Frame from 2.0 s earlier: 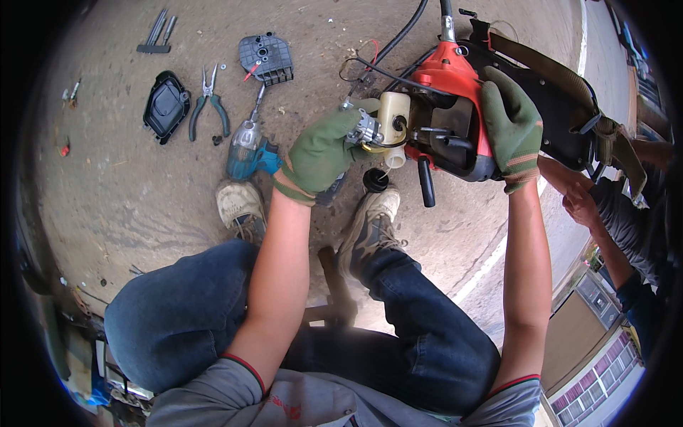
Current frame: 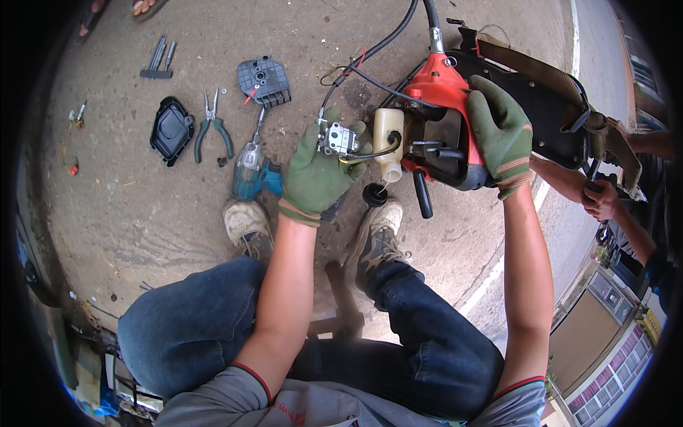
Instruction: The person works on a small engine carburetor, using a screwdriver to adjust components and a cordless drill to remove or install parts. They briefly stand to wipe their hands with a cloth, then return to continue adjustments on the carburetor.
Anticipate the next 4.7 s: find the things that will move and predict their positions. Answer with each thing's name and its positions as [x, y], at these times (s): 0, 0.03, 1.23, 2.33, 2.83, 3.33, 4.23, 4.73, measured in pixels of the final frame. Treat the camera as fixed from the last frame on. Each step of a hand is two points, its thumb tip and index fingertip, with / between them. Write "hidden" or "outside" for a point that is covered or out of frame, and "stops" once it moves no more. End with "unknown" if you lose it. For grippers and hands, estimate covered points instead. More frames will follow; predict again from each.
left hand: [305, 130]/[332, 110] [305, 131]/[333, 110] [308, 135]/[331, 118] [311, 132]/[348, 124] [307, 129]/[341, 119] [305, 128]/[340, 116] [312, 135]/[344, 119] [310, 128]/[344, 122]

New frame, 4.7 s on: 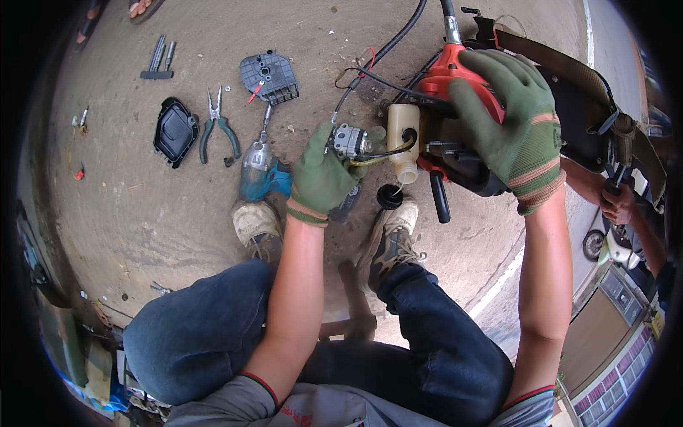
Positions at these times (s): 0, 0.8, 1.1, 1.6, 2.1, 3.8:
small metal carburetor: [348, 140] [349, 142] [358, 144] [354, 145] [361, 155] hidden
left hand: [319, 125]/[355, 118] [320, 121]/[350, 107] [324, 126]/[352, 111] [323, 128]/[353, 116] [329, 126]/[369, 124] [289, 40]/[282, 36]
right hand: [460, 88]/[465, 62] [375, 144]/[382, 138] [407, 137]/[404, 127] [423, 95]/[422, 78] [510, 90]/[510, 79] [499, 106]/[494, 96]

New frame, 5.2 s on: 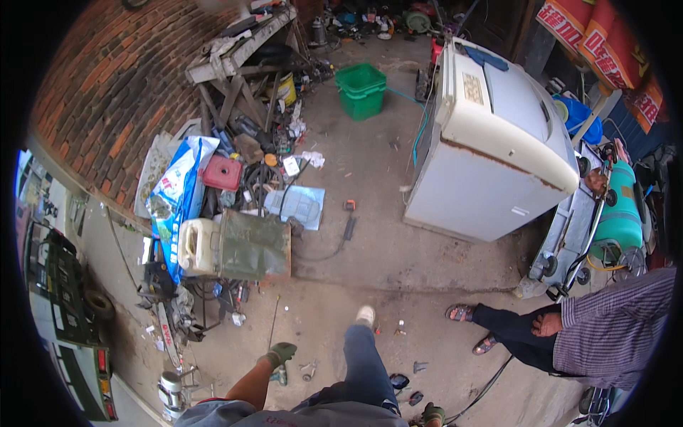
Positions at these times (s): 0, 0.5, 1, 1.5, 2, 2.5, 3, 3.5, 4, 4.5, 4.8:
white plastic parts bag: hidden hidden hidden hidden hidden hidden [326, 17] [326, 17] [328, 13] outside outside
left hand: [297, 347]/[296, 348] [272, 286]/[274, 296] [282, 123]/[282, 128] [293, 93]/[294, 98] [326, 59]/[325, 65] [343, 34]/[341, 37] [342, 23]/[342, 26] [323, 25]/[325, 26] [329, 15]/[328, 15] [346, 1]/[345, 1] outside
right hand: [427, 402]/[430, 410] [419, 228]/[420, 241] [406, 130]/[406, 139] [408, 63]/[410, 71] [402, 44]/[403, 48] [413, 34]/[413, 35] [407, 17]/[407, 19] [404, 17]/[404, 19] [400, 11]/[401, 13] outside outside

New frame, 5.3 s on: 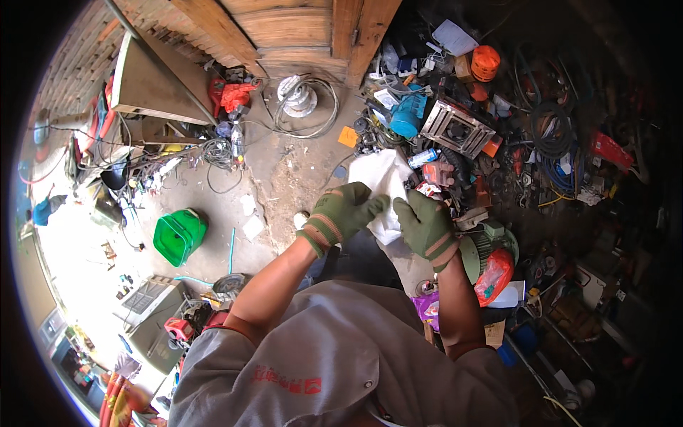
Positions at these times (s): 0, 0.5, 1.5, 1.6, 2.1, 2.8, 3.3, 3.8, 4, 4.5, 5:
white plastic parts bag: [379, 187] [295, 194] [264, 204] [273, 214] [273, 231] [308, 239] [299, 244] [286, 265] [273, 257] [304, 231] [312, 238]
left hand: [375, 201]/[362, 200] [254, 195]/[244, 200] [280, 242]/[273, 240] [283, 253]/[279, 249] [230, 218]/[248, 205] [271, 224]/[298, 220] [264, 226]/[290, 217] [244, 254]/[252, 222] [242, 261]/[248, 231] [274, 229]/[289, 206] [276, 224]/[293, 212]
right hand: [399, 203]/[404, 205] [343, 219]/[350, 197] [287, 230]/[281, 221] [284, 246]/[284, 239] [279, 251]/[288, 232] [292, 245]/[303, 231] [278, 261]/[271, 241] outside/[216, 411] [229, 367]/[215, 342] [296, 247]/[300, 231] [278, 250]/[284, 233]

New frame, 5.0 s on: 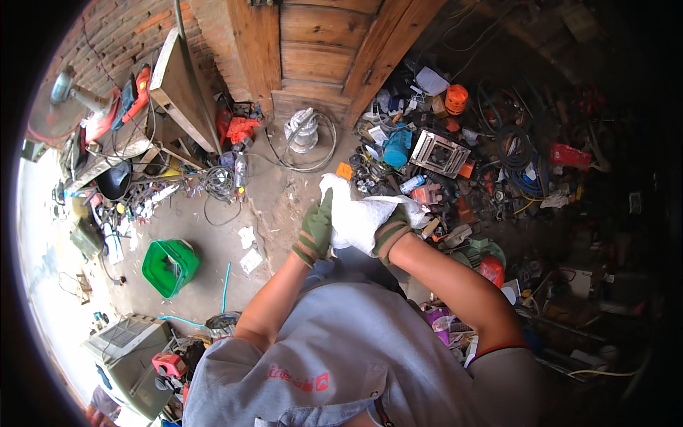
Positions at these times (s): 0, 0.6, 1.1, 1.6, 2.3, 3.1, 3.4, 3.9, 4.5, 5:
white plastic parts bag: [357, 217] [370, 199] [371, 206] [389, 192] [427, 96] [410, 121] [410, 121] hidden hidden hidden
small clear primer bulb: hidden [413, 211] [467, 191] hidden hidden [255, 181] [192, 277] hidden hidden hidden
left hand: [332, 197]/[341, 194] [334, 178]/[362, 174] [337, 179]/[365, 175] [359, 170]/[368, 179] [356, 182]/[347, 183] [270, 199]/[213, 200] [203, 276]/[166, 279] [186, 309]/[183, 307] [139, 320]/[142, 317] [151, 314]/[154, 312]
right hand: [337, 218]/[339, 206] [410, 215]/[408, 197] [478, 190]/[444, 181] [434, 166]/[424, 170] [438, 110]/[430, 109] [258, 163]/[240, 196] [192, 268]/[193, 272] [180, 266]/[180, 261] [140, 239]/[143, 232] [152, 255]/[156, 250]

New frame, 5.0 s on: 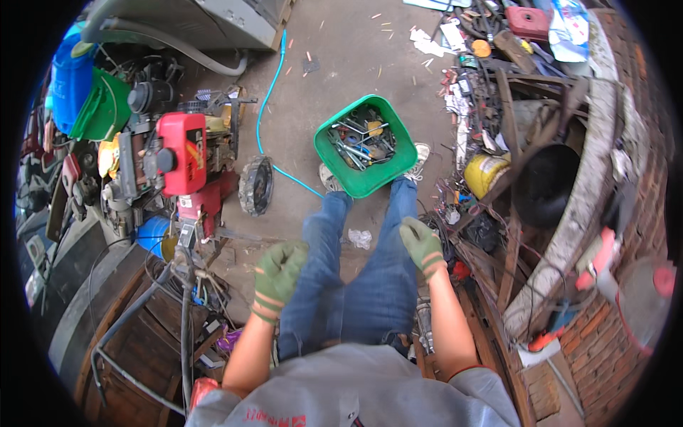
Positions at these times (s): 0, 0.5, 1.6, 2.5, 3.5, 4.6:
left hand: [300, 255]/[301, 250] [328, 273]/[328, 271] [354, 4]/[366, 8] unknown
right hand: [401, 228]/[404, 220] [333, 154]/[336, 145] unknown

